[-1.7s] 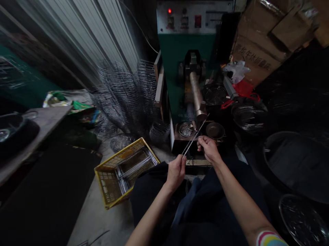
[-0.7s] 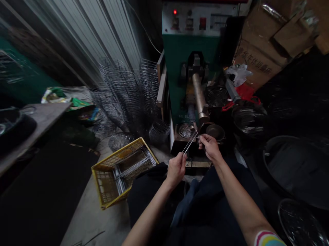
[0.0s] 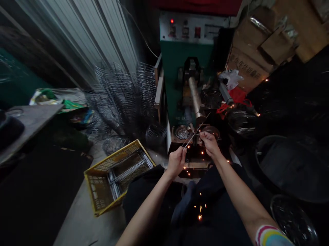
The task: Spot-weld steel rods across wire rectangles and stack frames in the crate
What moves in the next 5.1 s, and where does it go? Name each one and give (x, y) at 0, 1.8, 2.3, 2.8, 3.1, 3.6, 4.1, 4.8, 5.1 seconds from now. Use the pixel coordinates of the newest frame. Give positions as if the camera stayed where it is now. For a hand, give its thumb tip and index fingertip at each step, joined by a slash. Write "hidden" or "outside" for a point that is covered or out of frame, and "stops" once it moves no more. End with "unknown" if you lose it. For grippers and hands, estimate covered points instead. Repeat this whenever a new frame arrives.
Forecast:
wire rectangle frame with welded crossbar: (194, 134) hidden hidden hidden (122, 178) (127, 175) (126, 172) (125, 167) (129, 169)

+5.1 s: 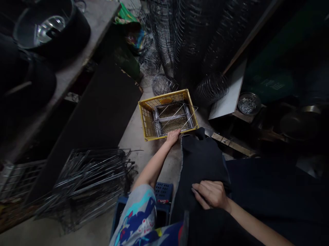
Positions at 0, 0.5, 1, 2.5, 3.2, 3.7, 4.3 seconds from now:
left hand: (179, 134)/(180, 133) (169, 138)/(168, 134) (173, 135)/(168, 136) outside/(134, 245) outside outside outside
right hand: (196, 191)/(193, 188) (195, 190)/(192, 188) (194, 190)/(190, 187) (188, 193)/(192, 185) (194, 194)/(196, 184) (195, 196)/(197, 186) (195, 218)/(194, 208)

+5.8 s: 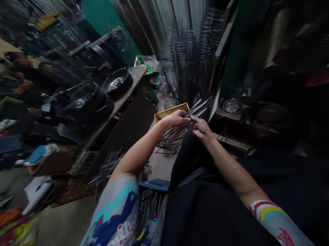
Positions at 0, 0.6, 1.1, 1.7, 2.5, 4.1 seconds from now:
bundle of wire rectangles: (184, 124) (207, 135) (207, 135) (203, 136) (197, 136) (199, 137)
left hand: (193, 122)/(192, 122) (209, 133)/(204, 134) (209, 135)/(202, 137) (204, 135)/(200, 137) (204, 134)/(201, 133) (207, 132)/(212, 118)
right hand: (190, 115)/(189, 116) (209, 137)/(209, 135) (220, 138)/(224, 138) (198, 150)/(198, 150) (175, 160)/(173, 161) (170, 163)/(170, 164)

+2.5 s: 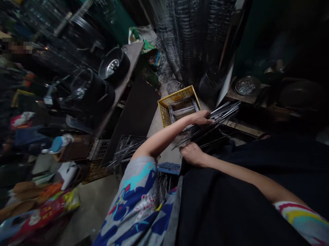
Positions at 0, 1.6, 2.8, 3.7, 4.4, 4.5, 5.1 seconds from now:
bundle of wire rectangles: (207, 125) (208, 125) (213, 130) (207, 134) (206, 132) (206, 134) (212, 132)
left hand: (215, 123)/(211, 121) (218, 119)/(224, 103) (200, 142)/(206, 130) (193, 132)/(194, 131) (188, 133)/(185, 134) (186, 137)/(183, 137) (191, 136)/(191, 134)
right hand: (183, 150)/(181, 150) (178, 152)/(177, 153) (224, 129)/(222, 121) (222, 121)/(221, 118) (218, 117)/(225, 119) (218, 120)/(225, 122) (226, 115)/(224, 116)

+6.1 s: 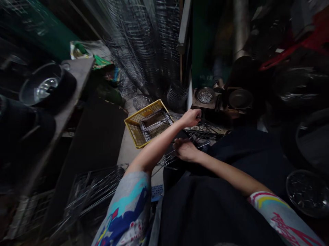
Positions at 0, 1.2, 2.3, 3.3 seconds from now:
left hand: (198, 119)/(201, 117) (199, 122)/(202, 115) (176, 125)/(174, 125) (168, 149)/(164, 154)
right hand: (173, 153)/(174, 147) (181, 145)/(189, 143) (177, 156)/(179, 156) (205, 139)/(204, 135)

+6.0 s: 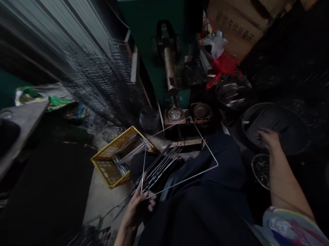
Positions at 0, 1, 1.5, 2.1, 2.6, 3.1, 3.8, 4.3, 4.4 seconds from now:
single wire rectangle: (177, 159) (191, 150) (189, 147) (189, 146) (188, 143) (186, 141) (181, 122) (170, 93) (170, 92)
straight steel rod: hidden (173, 150) (187, 144) (187, 143) (185, 140) (184, 137) (180, 120) (168, 91) (168, 90)
left hand: (152, 192)/(146, 176) (164, 183)/(158, 166) (161, 183)/(154, 165) (160, 184)/(152, 165) (160, 182)/(152, 163) (161, 181)/(153, 162) (159, 156)/(152, 140) (151, 116)/(145, 107) (152, 115)/(145, 106)

